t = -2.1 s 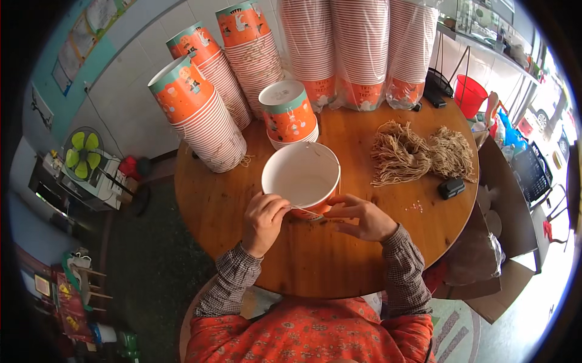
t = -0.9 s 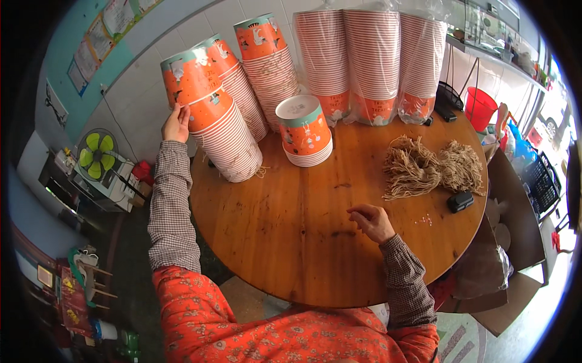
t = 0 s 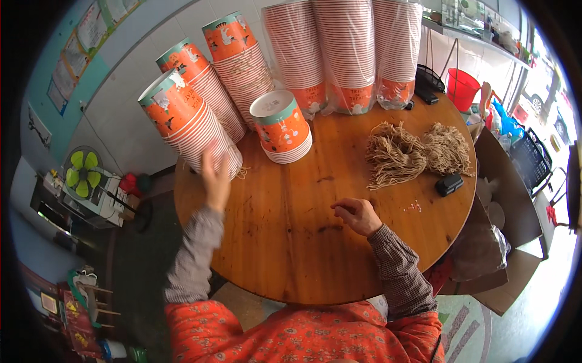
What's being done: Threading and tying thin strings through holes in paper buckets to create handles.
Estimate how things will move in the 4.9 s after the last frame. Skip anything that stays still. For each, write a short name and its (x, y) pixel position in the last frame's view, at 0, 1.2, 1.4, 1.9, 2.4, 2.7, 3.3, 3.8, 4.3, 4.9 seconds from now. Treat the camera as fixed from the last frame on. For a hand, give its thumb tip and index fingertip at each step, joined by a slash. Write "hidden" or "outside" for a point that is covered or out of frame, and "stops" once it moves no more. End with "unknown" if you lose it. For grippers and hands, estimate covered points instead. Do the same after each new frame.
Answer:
orange paper bucket: (279, 119) (279, 119) (279, 119) (279, 119) (284, 119) (276, 107) (279, 117) (261, 66) (286, 185) (287, 200)
thin twine string: hidden hidden (398, 172) (350, 218) (340, 211) (340, 211) (341, 211) (341, 211) (361, 207) (359, 204)
left hand: (228, 152)/(218, 139) outside outside outside/(334, 360) (274, 120)/(269, 112) (265, 106)/(259, 101) (265, 106)/(259, 101) (228, 66)/(223, 63) (233, 190)/(233, 186) (256, 213)/(262, 209)
right hand: (341, 210)/(339, 206) (392, 178)/(390, 176) (392, 171)/(393, 170) (309, 230)/(307, 226) (340, 191)/(339, 186) (339, 194)/(337, 191) (344, 189)/(344, 187) (347, 186)/(350, 185) (371, 168)/(370, 170) (364, 176)/(362, 179)

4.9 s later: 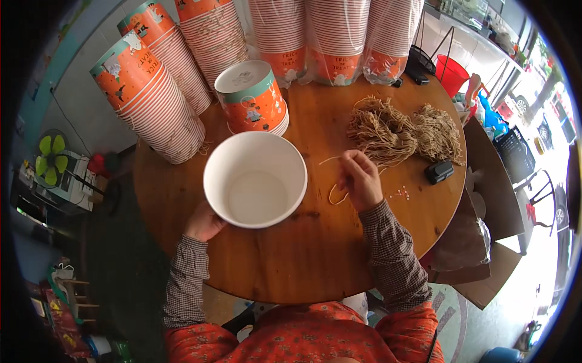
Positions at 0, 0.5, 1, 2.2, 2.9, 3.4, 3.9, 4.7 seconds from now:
orange paper bucket: (255, 180) (240, 177) (240, 177) (240, 177) (244, 177) (259, 183) (263, 187) (265, 190)
thin twine string: (338, 189) (321, 186) (307, 204) (302, 218) (312, 206) (354, 196) stops
left hand: (219, 195)/(225, 190) (247, 240)/(251, 232) (291, 214)/(295, 224) (290, 215)/(284, 216) (267, 206)/(260, 187) (249, 220)/(246, 213) (257, 224)/(256, 218) (263, 228)/(263, 221)
right hand: (346, 156)/(344, 159) (333, 172)/(330, 177) (314, 197)/(312, 199) (302, 217)/(299, 211) (311, 188)/(310, 189) (294, 193)/(293, 190) (297, 193)/(296, 191) (293, 197)/(294, 195)

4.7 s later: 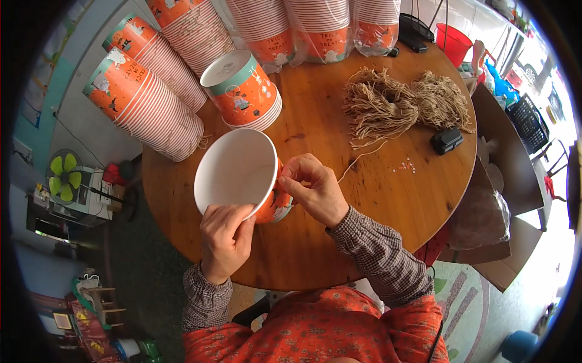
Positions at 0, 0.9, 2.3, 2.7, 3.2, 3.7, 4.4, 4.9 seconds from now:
orange paper bucket: (241, 174) (253, 172) stops
thin twine string: (346, 172) (287, 169) (296, 170) (303, 166) (294, 176) (300, 175) (293, 174) (298, 172)
left hand: (251, 214)/(251, 206) (264, 169)/(267, 166) (289, 173)/(296, 183) (290, 177)/(295, 177) (277, 157)/(284, 165) (295, 181)/(303, 179) (284, 164)/(290, 163) (289, 175)/(290, 170)
right hand: (282, 180)/(284, 178) (292, 172)/(294, 168) (298, 174)/(298, 164) (309, 163)/(312, 161) (305, 180)/(304, 174) (300, 175)/(302, 172) stops

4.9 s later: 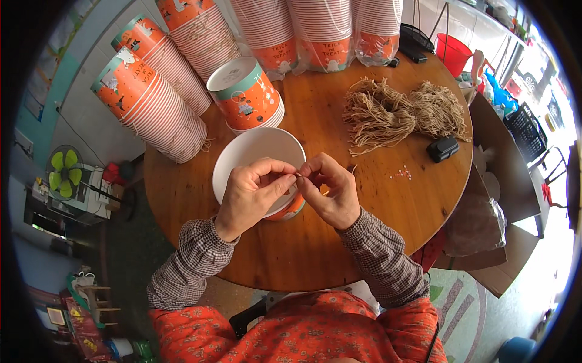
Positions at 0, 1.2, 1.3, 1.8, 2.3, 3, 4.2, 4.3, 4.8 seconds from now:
orange paper bucket: (259, 171) (259, 171) (259, 171) (259, 171) (259, 171) (259, 171) (260, 205) (265, 214) (263, 222)
thin twine string: (298, 175) (297, 176) (297, 176) (300, 172) (306, 176) (306, 174) (334, 237) (329, 252) (325, 272)
left hand: (290, 178)/(291, 174) (285, 166)/(296, 170) (285, 169)/(294, 170) (284, 168)/(287, 169) (290, 176)/(291, 175) (297, 177)/(296, 170) (280, 255)/(281, 251) (280, 267)/(283, 263) (272, 269)/(275, 267)
right hand: (300, 181)/(304, 176) (301, 180)/(307, 171) (303, 179)/(308, 171) (306, 172)/(308, 172) (310, 169)/(311, 173) (312, 170)/(312, 166) (384, 215)/(386, 204) (375, 254)/(378, 241) (351, 288)/(341, 284)

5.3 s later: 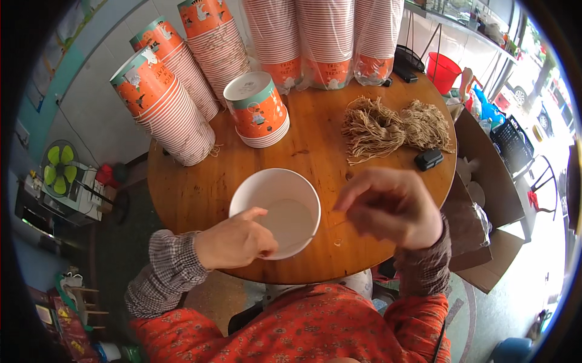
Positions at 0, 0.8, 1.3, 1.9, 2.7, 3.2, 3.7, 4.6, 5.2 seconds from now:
orange paper bucket: (275, 213) (269, 162) (270, 149) (270, 149) (270, 149) (270, 149) (270, 149) (279, 166) (279, 175)
thin twine string: (329, 227) (317, 153) (305, 153) (304, 150) (307, 160) (307, 158) (308, 157) (315, 134) (320, 168)
left hand: (263, 250)/(266, 254) (258, 202)/(261, 187) (312, 183)/(322, 179) (300, 183)/(305, 192) (297, 187)/(294, 190) (296, 189)/(293, 186) (276, 185)/(276, 173) (242, 182)/(244, 177) (233, 183)/(238, 174)
right hand: (353, 214)/(345, 205) (346, 129)/(342, 124) (338, 146)/(333, 141) (330, 159)/(328, 155) (308, 188)/(307, 183) (309, 187)/(310, 183) (311, 181)/(311, 180) (374, 139)/(368, 138) (335, 156)/(332, 152)

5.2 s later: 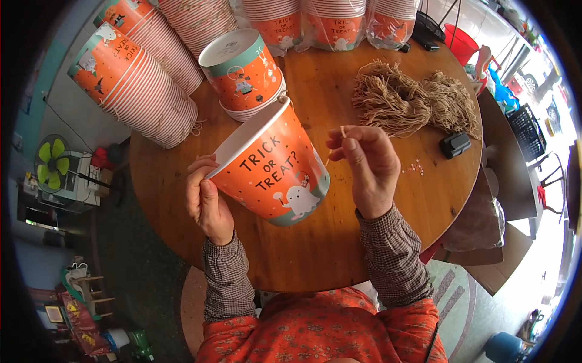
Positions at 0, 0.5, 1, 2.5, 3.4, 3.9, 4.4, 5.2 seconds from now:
orange paper bucket: (271, 163) (276, 149) (281, 144) (264, 147) (253, 136) (254, 131) stops
thin twine string: (327, 158) (305, 133) (314, 126) (299, 172) (280, 187) (277, 181) (281, 179) (289, 162)
left hand: (206, 180)/(215, 166) (230, 179)/(222, 153) (230, 174)/(230, 151) (268, 176)/(270, 162) (275, 172)/(282, 153) (270, 169)/(280, 150) (271, 168)/(282, 153) (273, 162)/(278, 150)
right hand: (348, 142)/(345, 135) (323, 147)/(325, 142) (334, 137)/(334, 136) (289, 216)/(286, 205) (282, 205)/(284, 199) (283, 201)/(284, 193) (291, 191)/(292, 182) (285, 209)/(279, 199)

